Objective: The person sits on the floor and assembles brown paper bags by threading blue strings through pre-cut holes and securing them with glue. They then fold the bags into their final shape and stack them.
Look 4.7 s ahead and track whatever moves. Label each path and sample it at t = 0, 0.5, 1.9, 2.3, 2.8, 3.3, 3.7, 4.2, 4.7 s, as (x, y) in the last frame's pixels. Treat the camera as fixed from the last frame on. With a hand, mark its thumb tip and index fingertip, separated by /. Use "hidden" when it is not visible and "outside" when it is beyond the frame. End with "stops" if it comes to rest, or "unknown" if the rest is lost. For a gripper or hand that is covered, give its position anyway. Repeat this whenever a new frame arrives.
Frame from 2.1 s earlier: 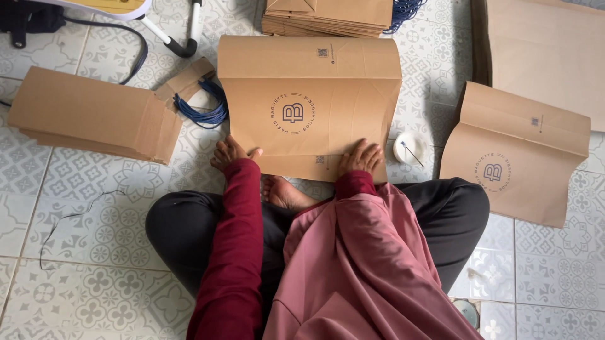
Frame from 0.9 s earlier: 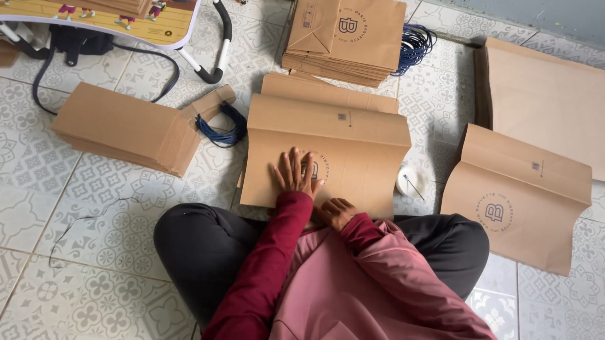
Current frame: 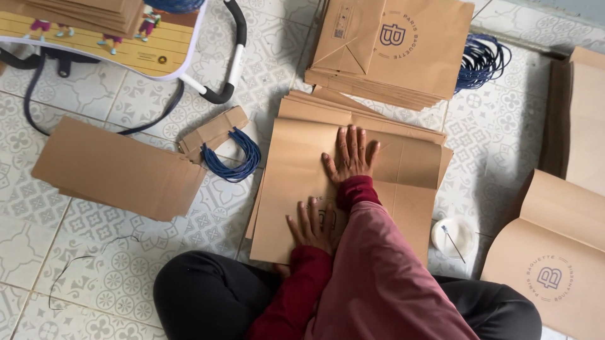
brown paper bag with logo, no handles: (348, 194) (347, 195) (343, 200) (340, 201) (343, 194) (336, 197) (309, 283) (351, 289) (309, 304)
left hand: (342, 238)/(331, 206) (350, 167)/(335, 147) (332, 147)/(328, 127) (333, 149)/(328, 128) (333, 145)/(331, 124) (335, 239)/(331, 217) (292, 262)/(219, 242) outside (231, 318)/(261, 289)
right hand: (324, 156)/(340, 129) (330, 155)/(342, 130) (336, 152)/(342, 129) (368, 152)/(377, 132) (407, 152)/(422, 132) (355, 129)/(360, 126) outside/(509, 337) outside/(443, 303) outside/(398, 328)

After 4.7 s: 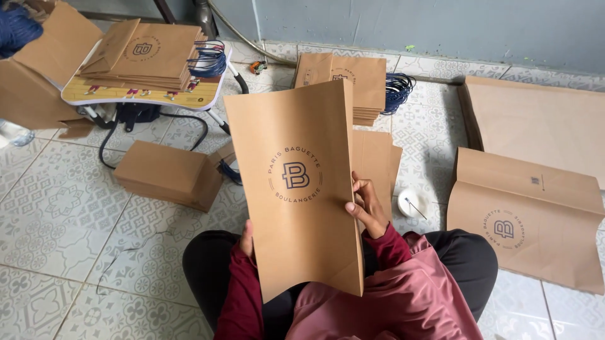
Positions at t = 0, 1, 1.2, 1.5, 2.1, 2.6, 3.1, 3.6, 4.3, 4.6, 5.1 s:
brown paper bag with logo, no handles: (301, 189) (311, 168) (313, 164) (317, 146) (328, 157) (331, 161) stops
left hand: (254, 214)/(272, 204) (271, 188)/(266, 182) (273, 190)/(269, 188) (289, 180)/(284, 180) (325, 187)/(324, 187) (278, 170)/(269, 170) (278, 174)/(269, 171) (277, 175)/(270, 173) (277, 175)/(270, 172) (277, 176)/(271, 173) (280, 172)/(279, 158)
right hand: (347, 203)/(355, 191) (363, 176)/(388, 148) (366, 168)/(391, 139) (363, 137)/(378, 103) (328, 192)/(316, 182) (331, 190)/(321, 181) (323, 192)/(313, 179) (320, 191)/(312, 181) (322, 191)/(313, 183) stops

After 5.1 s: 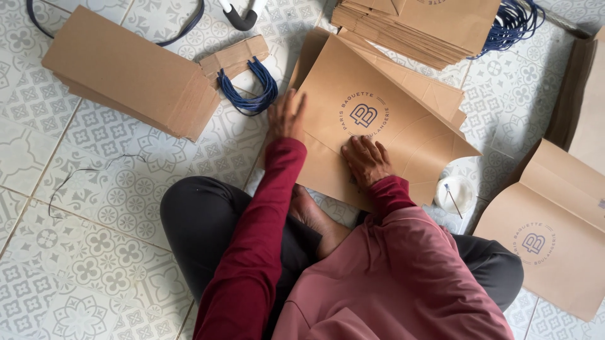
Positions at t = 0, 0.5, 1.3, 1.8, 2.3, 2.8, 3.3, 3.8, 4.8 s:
left hand: (301, 114)/(304, 95) (340, 141)/(341, 118) (354, 148)/(346, 118) (354, 149)/(348, 119) (353, 149)/(349, 118) (358, 154)/(350, 118) (355, 154)/(349, 118) (362, 163)/(347, 118) (359, 163)/(347, 118)
right hand: (349, 163)/(343, 150) (349, 163)/(344, 150) (387, 182)/(382, 172) (388, 183)/(381, 176) (388, 179)/(384, 176) (386, 178)/(384, 180) (384, 180)/(384, 182) (379, 180)/(383, 183) (400, 196)/(420, 180)

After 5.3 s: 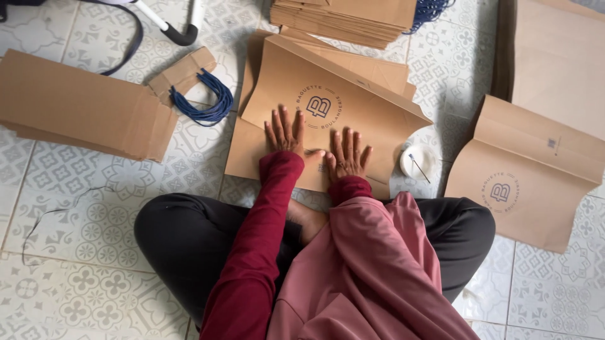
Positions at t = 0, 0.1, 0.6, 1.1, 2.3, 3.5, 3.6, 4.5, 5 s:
brown paper bag with logo, no handles: (333, 113) (333, 114) (324, 130) (323, 130) (324, 119) (319, 124) (319, 123) (320, 120) (327, 127)
left hand: (323, 151)/(300, 111) (322, 154)/(300, 113) (317, 165)/(293, 130) (324, 133)/(296, 109) (322, 89)/(311, 71) (302, 88)/(281, 67) (302, 89)/(281, 67) (299, 88)/(285, 66) (301, 148)/(281, 126)
right hand: (326, 153)/(335, 132) (327, 154)/(335, 132) (325, 169)/(326, 147) (328, 167)/(327, 147) (315, 87)/(316, 84) (360, 94)/(375, 74) (360, 96)/(375, 77) (329, 154)/(338, 130) (340, 169)/(351, 145)

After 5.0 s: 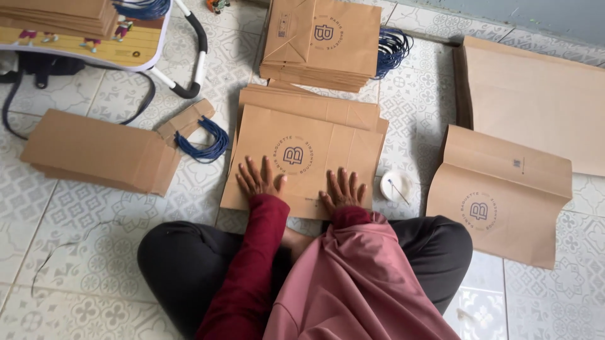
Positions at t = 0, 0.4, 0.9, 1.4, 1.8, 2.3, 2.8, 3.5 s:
brown paper bag with logo, no handles: (306, 157) (305, 155) (308, 154) (303, 157) (303, 151) (338, 108) (330, 143) (340, 148)
left hand: (284, 176)/(266, 158) (271, 176)/(254, 157) (277, 184)/(261, 160) (285, 196)/(278, 175) (284, 198)/(281, 179) (299, 188)/(290, 160) (349, 192)/(340, 135) (303, 185)/(305, 171)
right hand: (321, 193)/(330, 172) (342, 196)/(354, 183) (351, 196)/(360, 181) (349, 194)/(360, 189) (353, 174)/(363, 183) (360, 168)/(366, 168) (350, 187)/(384, 152) (371, 196)/(330, 171)

